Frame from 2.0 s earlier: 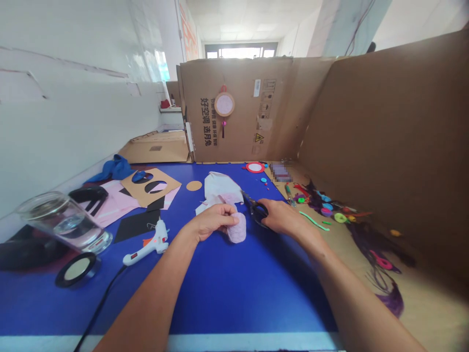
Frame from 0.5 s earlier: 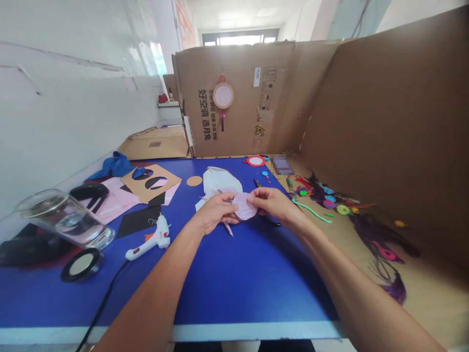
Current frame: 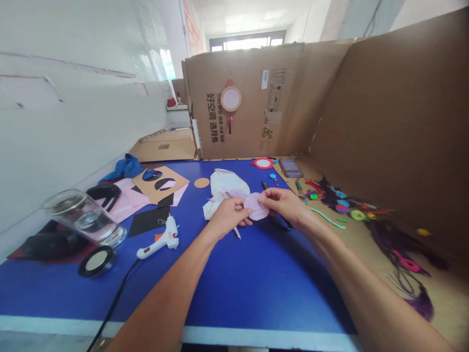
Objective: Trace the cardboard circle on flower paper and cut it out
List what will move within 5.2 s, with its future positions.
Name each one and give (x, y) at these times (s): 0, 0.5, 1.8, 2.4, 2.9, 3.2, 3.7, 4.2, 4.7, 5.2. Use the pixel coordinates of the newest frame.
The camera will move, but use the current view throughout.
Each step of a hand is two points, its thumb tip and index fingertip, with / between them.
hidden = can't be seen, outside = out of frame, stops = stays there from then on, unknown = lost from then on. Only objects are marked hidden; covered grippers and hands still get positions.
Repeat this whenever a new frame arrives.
pink flower paper circle: (256, 206) (259, 202) (258, 200) (259, 200) (259, 200) (255, 200) (248, 203) (247, 206) stops
brown cardboard circle: (202, 183) (202, 183) (202, 183) (204, 184) (206, 185) (220, 179) (244, 193) (242, 194) (242, 205) (243, 220)
crumpled pink and white flower paper sheet: (228, 187) (229, 187) (191, 164) stops
left hand: (251, 209)/(251, 208) (233, 205)/(230, 195) (203, 178)/(200, 179) unknown
right hand: (254, 200)/(262, 202) (258, 197)/(265, 199) (258, 194)/(265, 198) (259, 194)/(264, 198) (259, 194)/(265, 198) (256, 196)/(263, 199) (250, 198)/(255, 200) (249, 198)/(252, 201) stops

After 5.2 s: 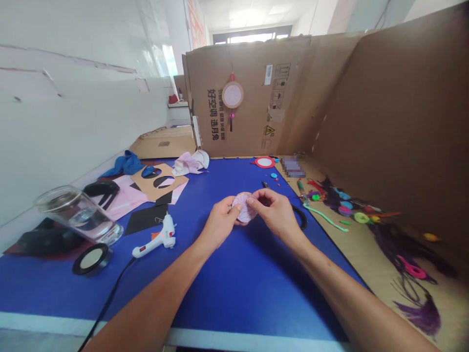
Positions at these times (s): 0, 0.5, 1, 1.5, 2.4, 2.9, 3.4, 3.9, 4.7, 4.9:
pink flower paper circle: (244, 207) (244, 207) (245, 207) (244, 204) (245, 210) (245, 209) (243, 211) (241, 207) (238, 198) (240, 196)
brown cardboard circle: (243, 221) (242, 222) hidden hidden hidden hidden hidden hidden (237, 205) (238, 209)
left hand: (249, 204)/(248, 204) (248, 204)/(249, 205) (248, 204)/(248, 206) (247, 201)/(246, 199) (249, 205)/(244, 207) (247, 204)/(244, 207) (244, 200)/(239, 208) (242, 198)/(237, 207) (227, 186)/(233, 195) (244, 202)/(240, 197)
right hand: (247, 198)/(251, 204) (246, 198)/(253, 203) (247, 198)/(254, 203) (263, 183)/(256, 192) (245, 199)/(252, 206) (252, 189)/(256, 205) (244, 201)/(251, 207) (243, 203)/(252, 209) (245, 203)/(249, 206) (244, 202)/(249, 205)

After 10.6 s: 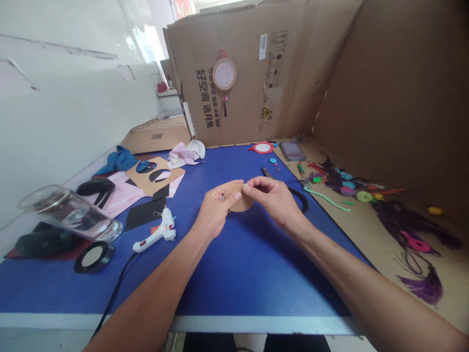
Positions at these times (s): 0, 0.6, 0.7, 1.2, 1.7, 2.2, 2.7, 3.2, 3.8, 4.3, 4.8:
black scissors: (300, 198) (300, 198) (300, 198) (300, 198) (277, 194) (273, 190) (261, 178) (250, 184) (249, 193) (251, 195) (252, 196)
brown cardboard circle: (240, 198) (240, 197) (239, 197) (235, 194) (224, 186) (220, 184) (214, 182) (211, 180) (216, 184) stops
left hand: (245, 193)/(242, 183) (247, 193)/(245, 188) (246, 192)/(244, 187) (241, 189)/(238, 185) (228, 181)/(223, 176) (225, 179)/(219, 176) (219, 177)/(214, 173) (215, 175)/(212, 171) (220, 177)/(217, 174) (222, 179)/(220, 176) (223, 179)/(220, 177)
right hand: (242, 187)/(246, 192) (244, 186)/(247, 191) (244, 186)/(247, 191) (253, 176)/(251, 183) (277, 193)/(280, 189) (279, 196)/(281, 185) (258, 184)/(261, 172) (237, 198)/(239, 183) (244, 197)/(245, 207) (242, 200)/(248, 210) (242, 202)/(246, 209)

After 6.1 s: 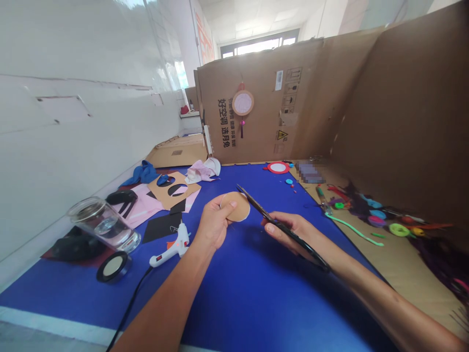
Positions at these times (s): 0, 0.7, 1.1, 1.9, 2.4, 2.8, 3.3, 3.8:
right hand: (262, 228)/(268, 235) (260, 226)/(261, 223) (260, 228)/(263, 222) (259, 229)/(264, 230) (259, 228)/(264, 232) (259, 228)/(264, 232) (259, 229)/(263, 232) (260, 229)/(268, 235)

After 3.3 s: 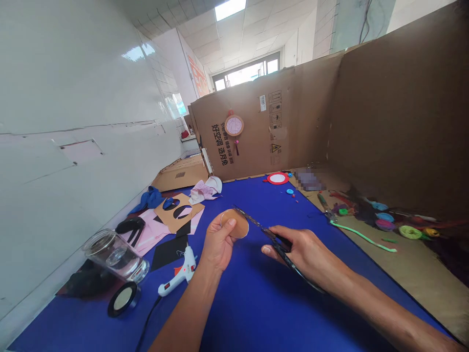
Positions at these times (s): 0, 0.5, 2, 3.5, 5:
right hand: (262, 246)/(269, 249) (263, 246)/(273, 252) (263, 248)/(275, 253) (267, 244)/(266, 253) (262, 251)/(277, 257)

